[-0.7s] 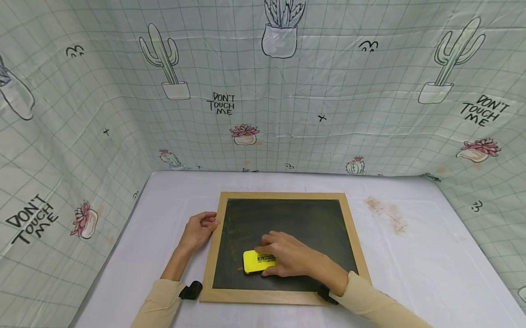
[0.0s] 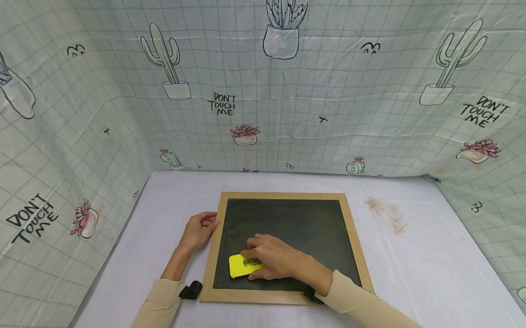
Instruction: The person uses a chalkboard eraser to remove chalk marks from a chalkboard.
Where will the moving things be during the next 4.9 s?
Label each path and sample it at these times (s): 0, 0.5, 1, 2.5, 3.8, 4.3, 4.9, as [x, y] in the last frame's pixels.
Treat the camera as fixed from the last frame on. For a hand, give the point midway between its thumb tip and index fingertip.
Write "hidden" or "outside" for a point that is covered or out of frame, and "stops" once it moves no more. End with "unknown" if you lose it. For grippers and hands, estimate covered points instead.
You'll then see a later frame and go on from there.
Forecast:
yellow chalkboard eraser: [247, 264] [256, 264] [267, 264] [301, 264] [321, 230] [331, 219] [350, 208]
right hand: [247, 265] [255, 265] [266, 265] [297, 264] [319, 231] [329, 221] [348, 208]

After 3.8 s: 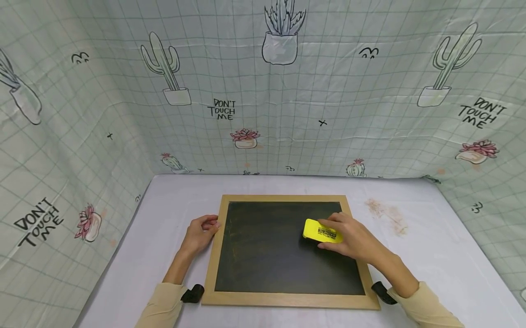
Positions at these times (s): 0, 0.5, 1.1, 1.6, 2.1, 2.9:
yellow chalkboard eraser: [322, 232] [332, 222] [351, 209] [366, 206] [381, 205] [390, 211]
right hand: [319, 234] [329, 223] [349, 210] [364, 205] [379, 203] [387, 208]

